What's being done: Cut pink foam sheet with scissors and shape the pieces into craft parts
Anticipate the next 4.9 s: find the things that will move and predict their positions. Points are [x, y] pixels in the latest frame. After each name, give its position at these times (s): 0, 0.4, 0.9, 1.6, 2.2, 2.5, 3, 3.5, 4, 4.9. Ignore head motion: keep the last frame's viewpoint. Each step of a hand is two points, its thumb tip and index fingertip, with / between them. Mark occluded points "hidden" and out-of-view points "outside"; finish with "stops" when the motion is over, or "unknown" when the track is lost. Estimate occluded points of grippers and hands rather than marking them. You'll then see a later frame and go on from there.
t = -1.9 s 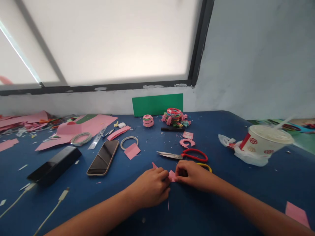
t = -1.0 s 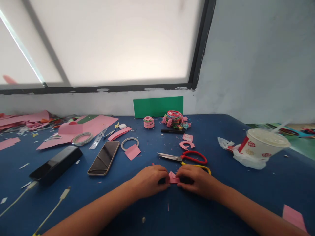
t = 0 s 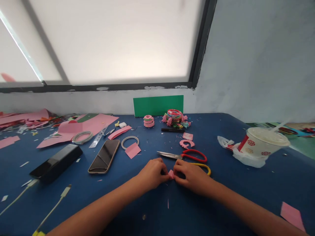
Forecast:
small folded pink piece: [171, 174] [172, 174] [172, 175] [172, 175] [172, 174] [172, 172] [171, 169] [171, 183] stops
left hand: [172, 177]/[168, 177] [171, 177]/[169, 175] [165, 177]/[171, 178] [165, 184]/[171, 186] [172, 178]/[171, 173] [174, 177]/[170, 171] [171, 171]/[172, 170] [165, 183]/[168, 188] [165, 185]/[168, 183] [167, 184]/[169, 184]
right hand: [175, 176]/[176, 178] [173, 175]/[177, 176] [180, 176]/[175, 179] [177, 179]/[177, 179] [174, 176]/[176, 176] [175, 174]/[176, 175] [173, 169]/[172, 171] [177, 183]/[174, 187] [178, 181]/[176, 181] [176, 184]/[174, 183]

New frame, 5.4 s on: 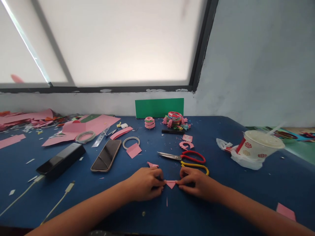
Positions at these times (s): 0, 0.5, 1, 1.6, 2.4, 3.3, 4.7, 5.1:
small folded pink piece: [171, 184] [172, 184] [173, 170] [177, 181] [182, 182] [175, 164] [182, 151] [177, 153]
left hand: [161, 190]/[166, 188] [171, 185]/[170, 179] [173, 170]/[173, 172] [179, 184]/[177, 184] [184, 183]/[185, 181] [176, 164]/[179, 167] [153, 169]/[155, 159] [154, 172]/[157, 166]
right hand: [181, 188]/[176, 187] [173, 183]/[174, 181] [174, 171]/[174, 172] [178, 188]/[181, 182] [179, 188]/[183, 178] [177, 166]/[176, 172] [184, 150]/[183, 152] [177, 157]/[176, 158]

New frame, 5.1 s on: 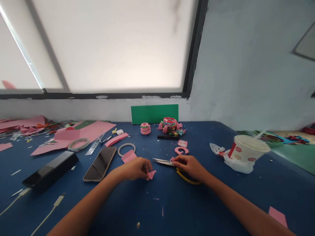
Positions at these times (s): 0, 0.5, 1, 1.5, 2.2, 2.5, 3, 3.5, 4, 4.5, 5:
small folded pink piece: [172, 159] [172, 158] [166, 162] [168, 163] [171, 164] [171, 167] [170, 168] [171, 168] [175, 178] [181, 192] [182, 192]
small folded pink piece: [151, 174] [155, 170] [159, 165] [163, 165] [167, 167] [168, 169] [168, 171] [168, 171] [173, 179] [178, 190] [179, 190]
left hand: [150, 180]/[152, 174] [160, 173]/[165, 176] [162, 166]/[163, 167] [162, 166]/[166, 167] [168, 168]/[170, 166] [169, 169]/[171, 167] [171, 170]/[173, 167] [171, 171]/[174, 168] [170, 188]/[179, 189] [177, 194]/[180, 188] [179, 194]/[181, 189]
right hand: [173, 163]/[172, 164] [172, 159]/[169, 157] [171, 161]/[168, 160] [173, 165]/[170, 163] [174, 167]/[172, 165] [172, 169]/[170, 167] [171, 170]/[172, 170] [173, 173]/[171, 169] [180, 182]/[175, 181] [189, 191]/[179, 190] [190, 193]/[181, 193]

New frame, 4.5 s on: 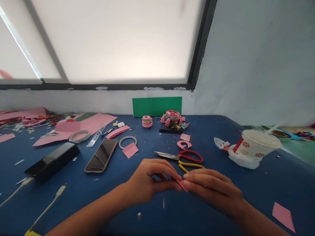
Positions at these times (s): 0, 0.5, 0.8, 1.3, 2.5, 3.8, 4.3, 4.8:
small folded pink piece: [185, 187] [185, 187] [181, 186] [182, 187] [175, 169] [175, 169] [174, 168] [172, 169]
small folded pink piece: [181, 185] [182, 185] [178, 184] [180, 186] [173, 170] [172, 169] stops
left hand: [180, 189]/[183, 183] [182, 189]/[184, 184] [180, 187]/[183, 186] [179, 190]/[182, 194] [175, 170]/[177, 172] [174, 166]/[177, 166] [172, 170]/[177, 165] [173, 168]/[174, 159]
right hand: [192, 186]/[182, 185] [194, 189]/[185, 189] [187, 183]/[184, 183] [188, 187]/[184, 187] [177, 167]/[174, 172] [175, 165]/[174, 173] [175, 165]/[179, 176] [172, 168]/[174, 176]

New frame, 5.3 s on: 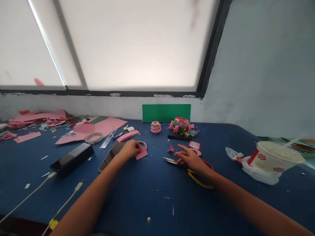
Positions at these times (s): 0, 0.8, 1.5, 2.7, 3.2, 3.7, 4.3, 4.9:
pink foam square: [141, 153] [174, 173] [172, 179] stops
pink foam square: hidden [156, 173] [153, 183] stops
left hand: [143, 148]/[140, 150] [163, 167]/[160, 163] [164, 176]/[171, 179] [163, 180]/[168, 181] [163, 180]/[167, 181] [165, 181]/[168, 182] [162, 177]/[169, 182] [163, 184]/[165, 184]
right hand: [175, 152]/[173, 147] [173, 167]/[171, 169] [177, 182]/[171, 183] [177, 185]/[169, 185] [179, 186]/[169, 186] [179, 186]/[170, 185] [190, 191]/[183, 188] [180, 185]/[173, 177]

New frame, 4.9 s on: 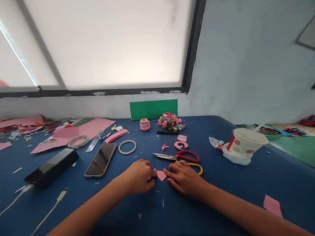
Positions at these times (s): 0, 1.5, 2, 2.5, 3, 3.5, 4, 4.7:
scissors with red and yellow handles: [179, 159] [179, 159] [179, 159] [179, 159] [178, 159] [184, 160] [181, 166] [182, 168]
pink foam square: [161, 175] [166, 167] [158, 156] [158, 158] [151, 155] [147, 155] [148, 160] [148, 161]
left hand: [153, 180]/[154, 180] [164, 166]/[165, 164] [158, 157]/[151, 158] [161, 159]/[159, 158] [158, 156]/[158, 158] [157, 156]/[157, 160] [155, 163]/[160, 161] [156, 164]/[160, 165]
right hand: [169, 179]/[163, 172] [168, 166]/[169, 171] unknown

